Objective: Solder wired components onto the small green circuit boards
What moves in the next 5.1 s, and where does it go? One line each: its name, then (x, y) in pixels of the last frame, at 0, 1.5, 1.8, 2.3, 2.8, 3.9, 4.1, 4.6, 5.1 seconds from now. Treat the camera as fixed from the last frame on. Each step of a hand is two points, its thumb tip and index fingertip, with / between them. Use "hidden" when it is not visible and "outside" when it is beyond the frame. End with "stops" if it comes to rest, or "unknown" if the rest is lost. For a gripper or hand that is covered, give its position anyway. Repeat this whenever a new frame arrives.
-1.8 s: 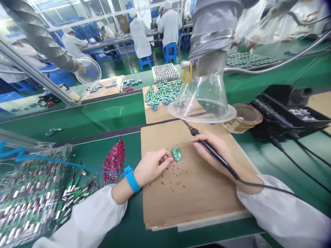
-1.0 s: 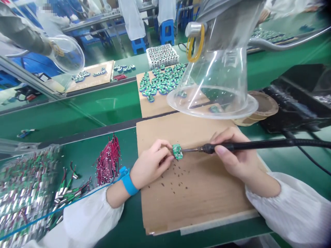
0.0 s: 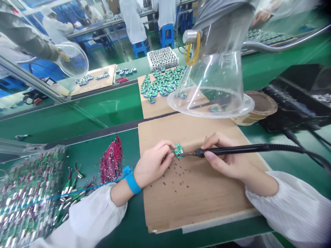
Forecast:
black soldering iron: (216, 152) (215, 151) (215, 151) (223, 145) (221, 143) (224, 142) (222, 145) (219, 149) (219, 149)
right hand: (203, 153)/(207, 152) (203, 152)/(206, 152) (202, 152)/(205, 152) (212, 143)/(216, 145) (208, 141)/(213, 142) (214, 139)/(216, 141) (212, 143)/(214, 145) (208, 148)/(209, 149) (207, 148)/(208, 150)

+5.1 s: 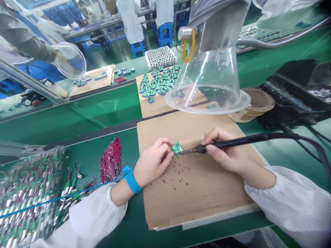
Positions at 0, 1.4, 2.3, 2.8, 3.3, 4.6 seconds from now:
black soldering iron: (217, 145) (216, 145) (234, 138) (307, 127) (307, 127) (224, 151)
small green circuit board: (177, 148) (177, 148) (179, 148) (178, 149) (179, 153) (175, 159)
short red wire: (172, 149) (172, 149) (171, 145) (173, 145) (173, 152) (170, 160)
left hand: (171, 153)/(169, 158) (171, 153)/(168, 158) (168, 146)/(169, 150) (175, 149)/(174, 152) (175, 156)/(172, 160) (168, 164)/(167, 167)
right hand: (205, 145)/(207, 147) (204, 145)/(206, 146) (220, 135)/(221, 138) (294, 117)/(289, 111) (290, 123)/(290, 116) (213, 147)/(215, 150)

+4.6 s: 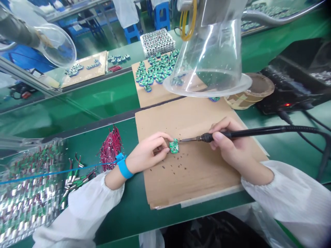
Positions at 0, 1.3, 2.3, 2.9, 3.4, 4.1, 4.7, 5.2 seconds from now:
black soldering iron: (221, 136) (210, 148) (211, 149) (210, 149) (211, 150) (210, 147) (221, 129) (178, 146)
small green circuit board: (174, 146) (173, 145) (173, 145) (173, 145) (173, 145) (173, 145) (173, 146) (165, 149)
short red wire: (169, 147) (168, 148) (168, 147) (168, 147) (169, 148) (168, 147) (168, 147) (160, 137)
left hand: (167, 151)/(166, 154) (165, 149)/(165, 154) (167, 150)/(165, 154) (167, 150)/(164, 154) (167, 150)/(165, 154) (166, 150)/(166, 153) (166, 149)/(164, 153) (77, 151)/(77, 149)
right hand: (212, 133)/(213, 135) (197, 149)/(200, 148) (198, 149)/(201, 148) (197, 150)/(200, 148) (197, 150)/(201, 148) (197, 147)/(200, 147) (208, 128)/(203, 125) (175, 152)/(168, 147)

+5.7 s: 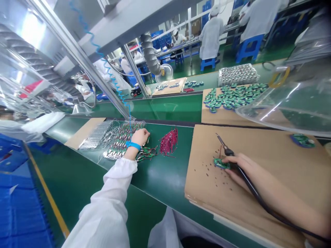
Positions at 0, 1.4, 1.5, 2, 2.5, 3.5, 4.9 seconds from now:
black soldering iron: (236, 163) (304, 170) (303, 170) (288, 174) (286, 174) (289, 176) (289, 180)
small green circuit board: (221, 163) (231, 159) stops
wired silver and green component: (148, 134) (214, 157) stops
left hand: (149, 134)/(148, 136) (221, 159)/(220, 161) (221, 160)/(220, 162) (220, 161)/(219, 163) (221, 162)/(219, 163) (221, 163)/(219, 164) (219, 164)/(218, 165)
right hand: (230, 170)/(226, 162) (280, 160)/(278, 165) (289, 159)/(290, 170) (275, 165)/(277, 173) (272, 165)/(275, 174) (275, 165)/(278, 176) (275, 170)/(280, 180)

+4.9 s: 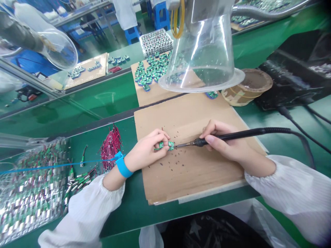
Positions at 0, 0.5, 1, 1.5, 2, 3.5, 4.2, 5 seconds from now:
black soldering iron: (214, 139) (215, 137) (213, 138) (216, 135) (217, 130) (186, 144) (194, 138) (208, 130)
small green circuit board: (169, 145) (170, 146) (170, 146) (171, 146) (170, 148) (39, 118) stops
small green circuit board: (212, 94) (212, 94) (212, 94) (212, 94) (212, 94) (173, 141) (171, 139) (171, 138)
wired silver and green component: (160, 145) (160, 145) (161, 144) (162, 144) (161, 147) hidden (44, 117) (44, 117)
short red wire: hidden hidden hidden hidden hidden (112, 135) (166, 139) (167, 141)
left hand: (166, 149)/(166, 150) (168, 147)/(166, 149) (170, 145)/(167, 147) (170, 145)/(167, 148) (169, 146)/(166, 148) (112, 134)/(109, 138) (169, 141)/(167, 144) (165, 147)/(163, 149)
right hand: (204, 136)/(209, 141) (204, 133)/(210, 139) (201, 136)/(206, 140) (206, 130)/(211, 138) (210, 122)/(213, 131) (180, 147)/(172, 146) (185, 138)/(177, 137) (202, 128)/(201, 130)

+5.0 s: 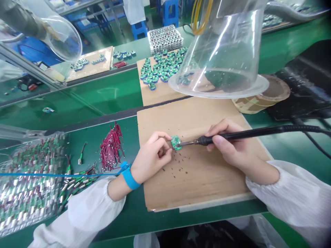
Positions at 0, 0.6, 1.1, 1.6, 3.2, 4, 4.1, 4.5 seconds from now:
black soldering iron: (219, 138) (216, 142) (215, 143) (214, 142) (185, 154) (198, 145) (197, 146) (198, 147)
small green circuit board: (176, 143) (176, 142) (176, 142) (176, 143) (171, 161) (182, 145) (181, 146) (179, 147)
short red wire: (171, 145) (171, 145) (171, 145) (171, 145) (166, 146) (165, 140) (165, 139) (165, 137)
wired silver and green component: hidden hidden hidden hidden (82, 149) (173, 143) (173, 145) (170, 149)
left hand: (168, 151)/(166, 154) (168, 149)/(166, 152) (168, 149)/(166, 153) (168, 149)/(166, 152) (88, 140)/(85, 142) (178, 145)/(177, 145) (178, 149)/(178, 147) (176, 151)/(173, 152)
right hand: (212, 136)/(211, 138) (206, 143)/(205, 142) (205, 144)/(205, 143) (204, 143)/(204, 142) (181, 160)/(174, 156) (184, 146)/(183, 144) (184, 147)/(183, 146) (184, 150)/(183, 149)

